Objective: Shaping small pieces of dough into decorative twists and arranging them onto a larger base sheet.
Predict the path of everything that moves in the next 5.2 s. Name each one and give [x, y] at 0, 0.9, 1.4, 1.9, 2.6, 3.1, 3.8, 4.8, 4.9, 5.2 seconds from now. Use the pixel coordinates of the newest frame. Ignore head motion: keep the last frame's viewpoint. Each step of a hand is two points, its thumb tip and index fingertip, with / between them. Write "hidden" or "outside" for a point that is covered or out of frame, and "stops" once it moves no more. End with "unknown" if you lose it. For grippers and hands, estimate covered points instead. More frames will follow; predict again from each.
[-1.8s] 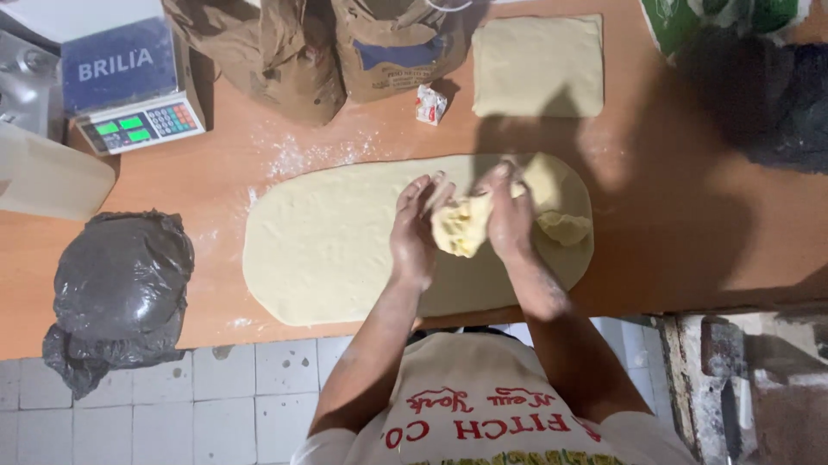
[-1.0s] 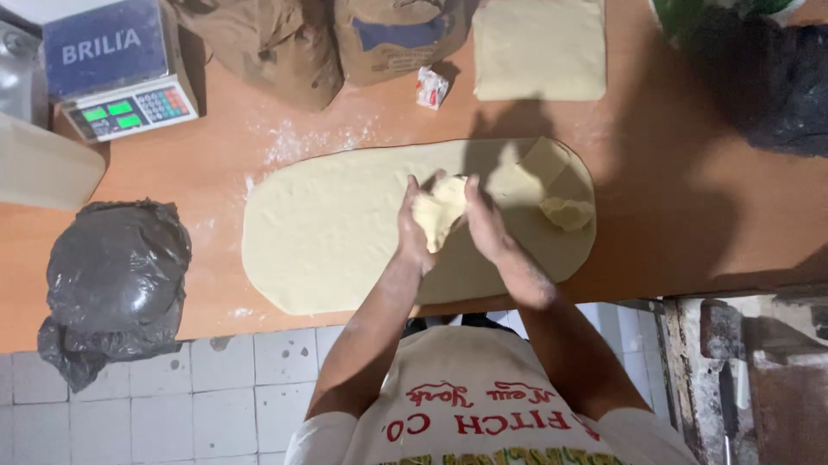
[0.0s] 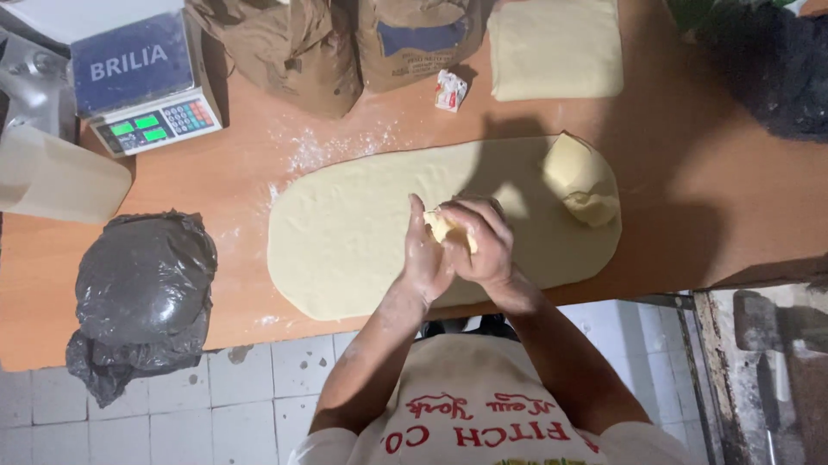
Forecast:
pale yellow lump of butter-like dough: [442, 227] [521, 200] [555, 215] [518, 225] [480, 265] [506, 256] [538, 184] [568, 224] stops
pale yellow chunk of butter-like dough: [571, 164] [571, 164] [571, 164] [571, 164] [571, 164] [571, 164] [563, 151] [520, 166] [507, 173] [507, 178]
left hand: [411, 193]/[458, 197] [507, 180]/[508, 191] [532, 183]/[520, 161] [471, 206]/[508, 199] [450, 247]/[483, 242] [476, 224]/[516, 222] [547, 203]/[536, 194] [570, 141]/[544, 132] [535, 143]/[521, 148] [491, 138]/[491, 126]
right hand: [437, 230]/[446, 209] [526, 200]/[527, 165] [568, 150]/[562, 190] [495, 235]/[501, 205] [467, 299]/[473, 255] [514, 237]/[519, 216] [557, 171]/[572, 135] [527, 176]/[522, 170] [532, 183]/[535, 184] [517, 186]/[520, 153]

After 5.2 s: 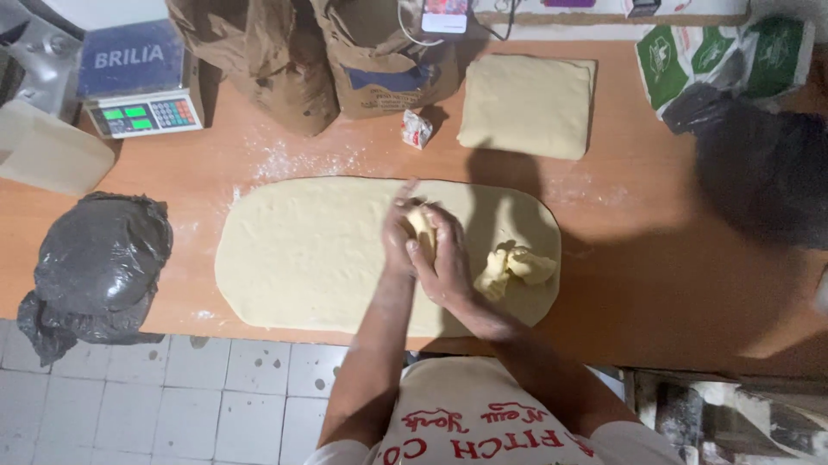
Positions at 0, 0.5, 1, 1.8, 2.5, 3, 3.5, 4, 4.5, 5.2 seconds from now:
pale yellow chunk of butter-like dough: [422, 227] [389, 244] [356, 261] [395, 237] [441, 231] [448, 228] [376, 281] [355, 285] [415, 268] [602, 353]
left hand: [401, 189]/[409, 177] [377, 258]/[395, 243] [337, 245]/[372, 243] [368, 229]/[397, 228] [421, 216]/[451, 214] [406, 215]/[445, 213] [353, 264]/[396, 249] [306, 257]/[335, 239] [397, 249]/[425, 245] [658, 328]/[659, 336]
right hand: [417, 239]/[425, 209] [376, 231]/[378, 247] [313, 294]/[317, 258] [391, 273]/[394, 256] [445, 208]/[459, 224] [460, 206]/[454, 227] [378, 257]/[378, 258] [342, 265]/[349, 288] [414, 259]/[414, 265] [646, 353]/[638, 312]

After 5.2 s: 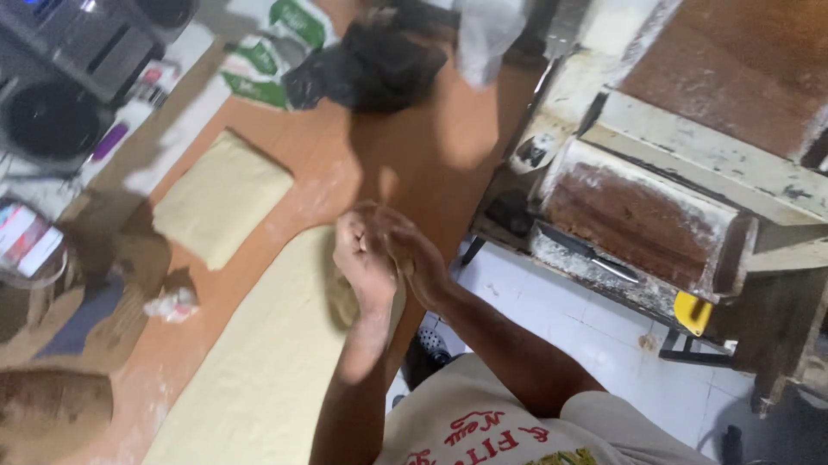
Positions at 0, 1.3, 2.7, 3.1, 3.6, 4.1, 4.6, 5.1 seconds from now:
pale yellow lump of butter-like dough: [343, 302] [343, 302] [343, 302] [343, 302] [330, 294] [296, 373] [257, 421] [252, 415]
pale yellow chunk of butter-like dough: [392, 258] [293, 357] [244, 356] [287, 283] [312, 261] stops
left hand: [374, 215]/[377, 219] [274, 331]/[256, 333] [200, 359]/[172, 355] [281, 310]/[256, 316] [357, 294]/[334, 294] [311, 351]/[297, 341] [280, 403]/[294, 418] [278, 397]/[284, 410]
right hand: [396, 230]/[373, 217] [283, 330]/[296, 314] [224, 317]/[230, 338] [273, 286]/[282, 271] [337, 274]/[338, 268] [279, 337]/[307, 335] [288, 378]/[293, 367] [240, 346]/[214, 321]

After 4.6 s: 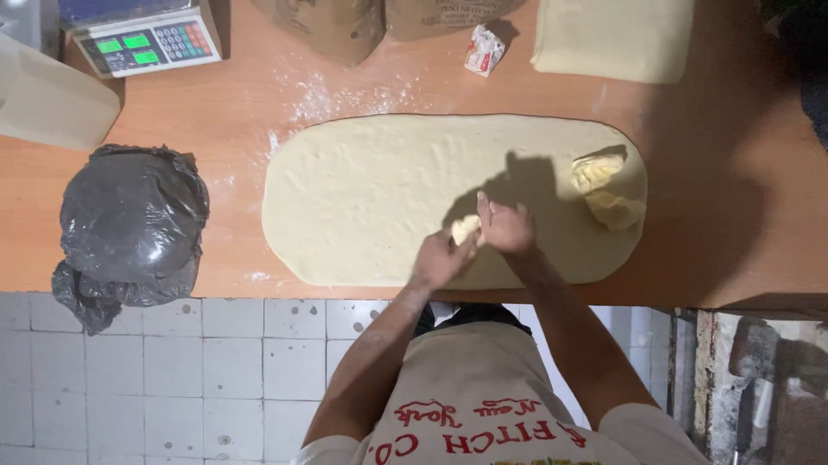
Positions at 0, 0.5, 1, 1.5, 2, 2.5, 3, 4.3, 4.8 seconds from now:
pale yellow lump of butter-like dough: [464, 232] [461, 230] [487, 213] [486, 248] [464, 264] [462, 266] [463, 253] [459, 294] [427, 279]
left hand: [482, 240]/[463, 252] [477, 229]/[457, 235] [492, 208]/[483, 222] [492, 242]/[482, 249] [477, 259]/[456, 251] [479, 257]/[459, 253] [474, 250]/[464, 252] [462, 290]/[447, 295] [436, 272]/[430, 281]
right hand: [482, 220]/[490, 217] [508, 167]/[512, 121] [512, 141]/[522, 150] [539, 234]/[493, 209] [480, 216]/[496, 213] [497, 200]/[511, 163] [522, 184]/[522, 187] [477, 247]/[481, 251] [467, 263]/[487, 275]

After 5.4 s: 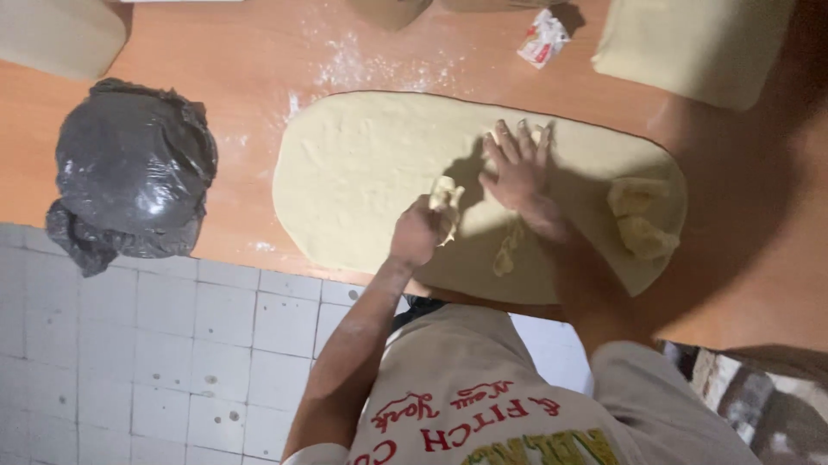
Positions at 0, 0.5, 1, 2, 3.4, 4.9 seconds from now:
pale yellow lump of butter-like dough: [446, 207] [455, 204] [467, 211] [427, 257] [407, 279] [391, 225]
left hand: [442, 210]/[436, 213] [460, 204]/[448, 207] [464, 229]/[455, 213] [426, 267]/[416, 245] [407, 291]/[396, 269] [393, 225]/[386, 225]
right hand: [477, 177]/[488, 147] [525, 92]/[541, 93] [476, 179]/[481, 192] [467, 241]/[472, 217] [440, 286]/[455, 253] [427, 147]/[446, 113]

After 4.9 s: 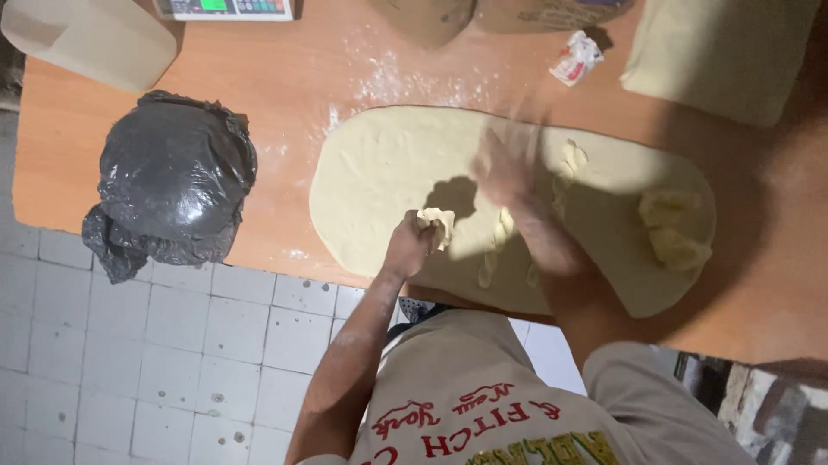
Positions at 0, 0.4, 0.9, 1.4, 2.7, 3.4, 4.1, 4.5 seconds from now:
pale yellow lump of butter-like dough: [437, 225] [456, 184] [416, 200] [412, 225] [428, 289] [420, 294] [429, 297] [398, 289]
left hand: [441, 224]/[431, 225] [458, 188]/[449, 186] [419, 208]/[410, 207] [414, 230]/[405, 217] [428, 281]/[419, 266] [424, 289]/[413, 269] [435, 299]/[423, 281] [401, 300]/[396, 270]
right hand: [477, 149]/[499, 116] [457, 154]/[474, 172] [458, 180]/[480, 179] [483, 157]/[501, 125] [449, 226]/[460, 239] [467, 226]/[477, 239] [434, 259]/[449, 277] [426, 304]/[448, 272]

